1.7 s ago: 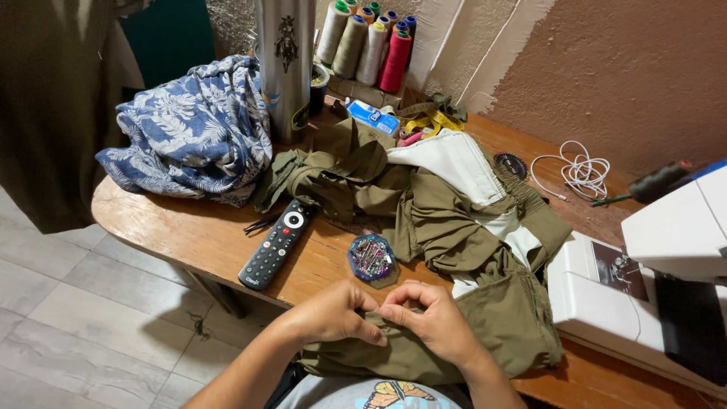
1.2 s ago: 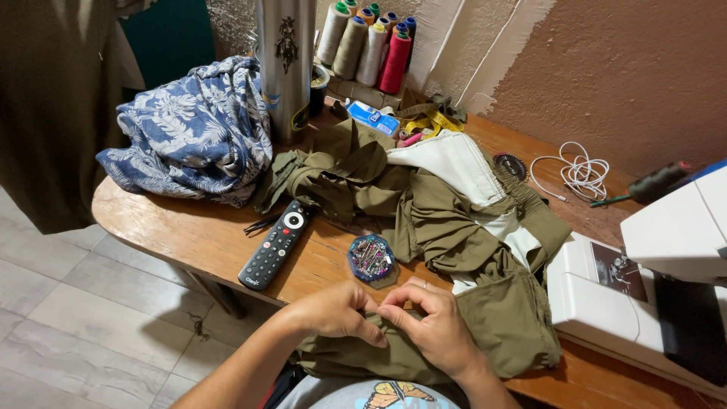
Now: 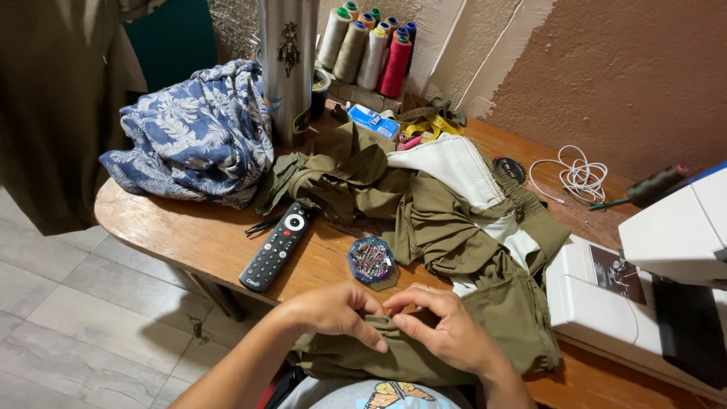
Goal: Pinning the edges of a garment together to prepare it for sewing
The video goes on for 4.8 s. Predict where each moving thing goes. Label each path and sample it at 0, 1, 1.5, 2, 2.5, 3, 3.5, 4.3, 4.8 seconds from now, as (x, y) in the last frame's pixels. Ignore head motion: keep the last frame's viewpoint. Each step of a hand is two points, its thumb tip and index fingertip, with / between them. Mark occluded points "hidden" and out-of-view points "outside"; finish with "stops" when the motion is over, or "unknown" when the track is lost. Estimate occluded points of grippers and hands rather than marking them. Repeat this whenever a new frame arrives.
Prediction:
olive green trousers: (488, 307) (490, 308) (492, 301) (451, 346) (449, 334) (438, 333) (436, 333) (439, 334) (438, 342)
left hand: (384, 350)/(384, 340) (383, 323)/(384, 324) (383, 348)/(377, 342) (382, 349)/(361, 331) (395, 339)/(382, 336) (389, 342)/(371, 340) (387, 341)/(373, 340) (386, 342)/(378, 341) (386, 342)/(380, 342)
right hand: (393, 319)/(383, 310) (390, 355)/(379, 292) (407, 356)/(399, 328) (447, 323)/(449, 321) (410, 271)/(408, 268) (381, 253)/(375, 249) (376, 258)/(377, 250) (411, 272)/(419, 271) (402, 287)/(396, 279)

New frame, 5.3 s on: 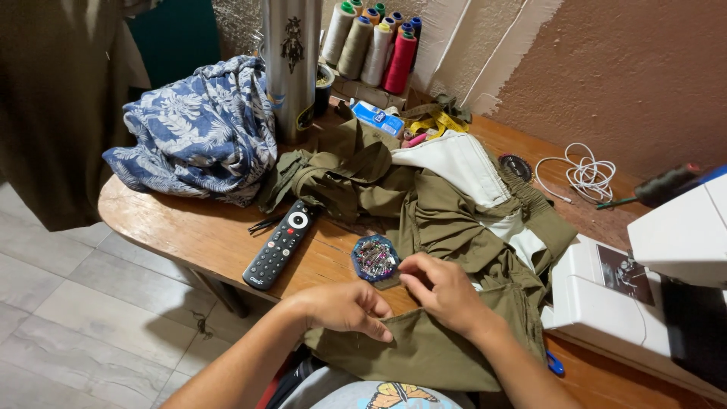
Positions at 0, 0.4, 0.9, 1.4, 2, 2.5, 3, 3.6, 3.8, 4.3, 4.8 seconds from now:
olive green trousers: (437, 347) (421, 354) stops
sewing pin: (399, 273) (397, 309) (396, 315) (395, 317) (394, 314) (395, 312) (394, 311) (391, 318) (391, 317) (390, 312) (391, 308)
left hand: (389, 342)/(385, 341) (395, 340)/(390, 341) (396, 336)/(377, 337) (398, 334)/(374, 333) (399, 337)/(377, 335) (400, 337)/(379, 335) (399, 336)/(379, 335) (397, 334)/(392, 335) (398, 334)/(385, 335) (401, 340)/(372, 329) (401, 339)/(367, 323)
right hand: (402, 278)/(402, 271) (401, 300)/(401, 294) (406, 307)/(407, 303) (400, 313)/(402, 307) (397, 309)/(395, 303) (396, 302)/(395, 300) (396, 304)/(393, 302) (394, 317)/(396, 315) (394, 318)/(396, 314) (394, 310)/(394, 310) (394, 303)/(393, 305)

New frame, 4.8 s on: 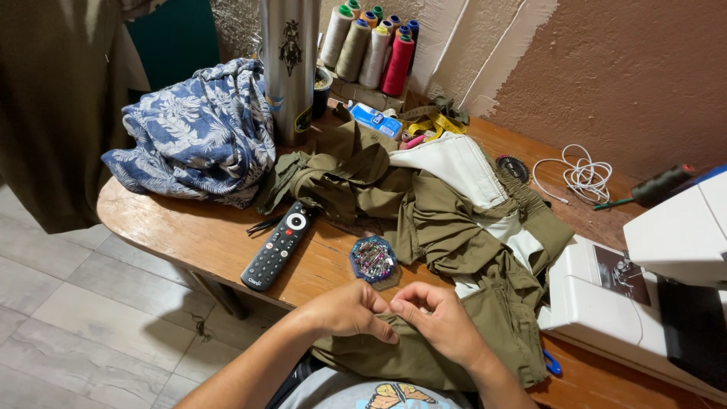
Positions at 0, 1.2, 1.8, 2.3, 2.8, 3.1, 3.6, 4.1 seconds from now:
olive green trousers: (418, 357) (414, 361) (420, 361) (420, 360) (426, 357) (434, 353) (443, 338) (434, 338)
sewing pin: (390, 309) (388, 320) (396, 322) (395, 322) (383, 328) (363, 328) hidden hidden
left hand: (399, 340)/(365, 323) (400, 342)/(369, 330) (400, 345)/(391, 339) (391, 350)/(395, 340) (377, 343)/(373, 341) (358, 357)/(365, 352) (387, 340)/(384, 342) (385, 339)/(376, 338)
right hand: (392, 304)/(391, 305) (392, 320)/(395, 318) (399, 320)/(395, 303) (401, 320)/(388, 313) (419, 329)/(409, 312) (442, 328)/(441, 326) (463, 308)/(456, 296) (382, 264)/(378, 256)

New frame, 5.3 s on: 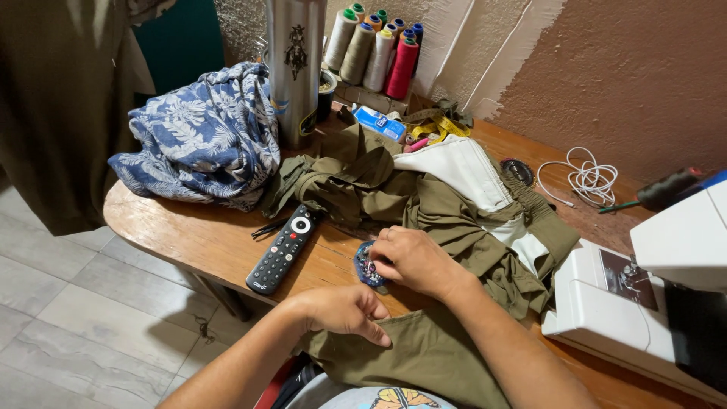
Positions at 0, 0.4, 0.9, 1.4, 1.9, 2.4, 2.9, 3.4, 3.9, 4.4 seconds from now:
olive green trousers: (437, 341) (437, 342) (417, 358) (416, 361) (411, 365) (419, 360) stops
sewing pin: hidden (395, 262) (393, 314) (388, 316) (387, 318) (393, 313) stops
left hand: (389, 345)/(386, 346) (388, 346)/(377, 343) (389, 345)/(382, 340) (389, 343)/(390, 341) (395, 333)/(392, 337) (401, 338)/(363, 324) (399, 338)/(371, 333) (399, 341)/(366, 329) (401, 344)/(364, 324) (401, 345)/(392, 343)
right hand: (374, 264)/(378, 260) (403, 255)/(401, 253) (402, 309)/(400, 305) (395, 312)/(391, 308) (393, 322)/(389, 316) (395, 307)/(392, 304) (393, 310)/(390, 308) (393, 313)/(390, 311) (395, 312)/(393, 312) (394, 314)/(394, 317)

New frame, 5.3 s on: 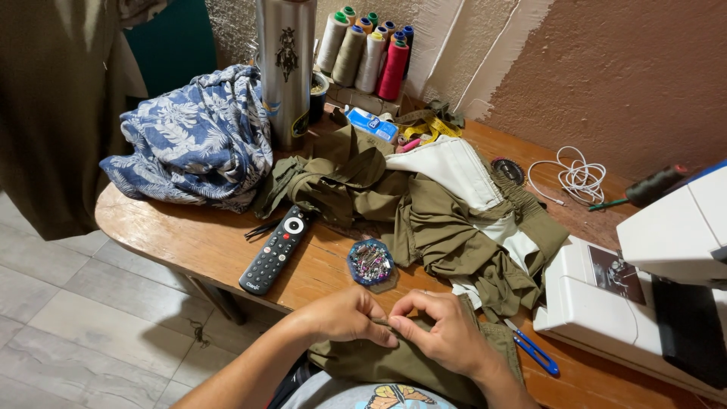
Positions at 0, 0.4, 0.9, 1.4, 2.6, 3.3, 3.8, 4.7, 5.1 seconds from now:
olive green trousers: (411, 364) (414, 361) (411, 364) (412, 364) (413, 366) (436, 357) (445, 344) (430, 343) (431, 342)
left hand: (397, 344)/(378, 343) (394, 349)/(391, 343) (396, 346)/(394, 342) (399, 347)/(374, 341) (390, 335)/(388, 332) (375, 354)/(385, 343) (398, 341)/(386, 340) (393, 341)/(380, 342) (392, 343)/(368, 334)
right hand: (390, 321)/(394, 320) (390, 310)/(393, 315) (391, 318)/(394, 322) (397, 322)/(390, 309) (392, 343)/(386, 302) (453, 345)/(458, 340) (471, 314)/(468, 313) (364, 264)/(360, 259) (369, 262)/(374, 257)

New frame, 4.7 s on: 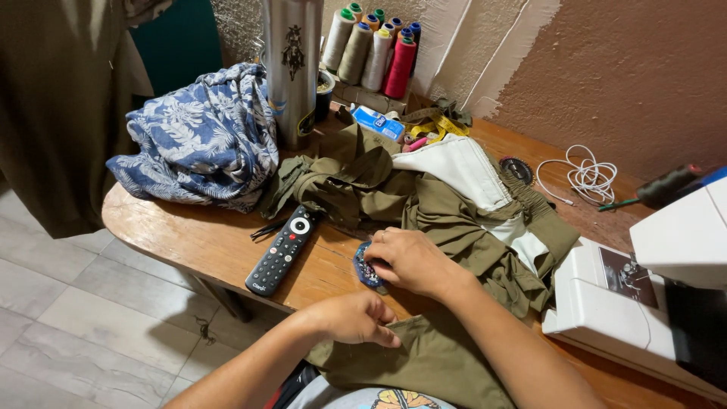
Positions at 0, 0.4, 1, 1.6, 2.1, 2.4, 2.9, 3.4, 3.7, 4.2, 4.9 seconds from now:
olive green trousers: (437, 347) (438, 346) (437, 345) (438, 347) (437, 347) (444, 347) (433, 358) stops
sewing pin: hidden hidden hidden hidden (365, 254) (406, 251) (421, 315) (413, 320) stops
left hand: (400, 344)/(386, 345) (398, 346)/(374, 336) (399, 346)/(381, 343) (399, 349)/(400, 349) (399, 349)/(388, 349) (401, 348)/(398, 343) (414, 343)/(412, 340) (417, 341)/(393, 338) (418, 336)/(386, 330) (420, 335)/(384, 328) (424, 336)/(391, 332)
right hand: (370, 265)/(366, 261) (375, 264)/(380, 259) (375, 268)/(371, 262) (369, 270)/(378, 267) (372, 257)/(368, 255) (414, 243)/(414, 241) (432, 312)/(432, 305) (421, 313)/(420, 307) (419, 314)/(421, 307) (418, 317)/(419, 311) (419, 307)/(414, 305)

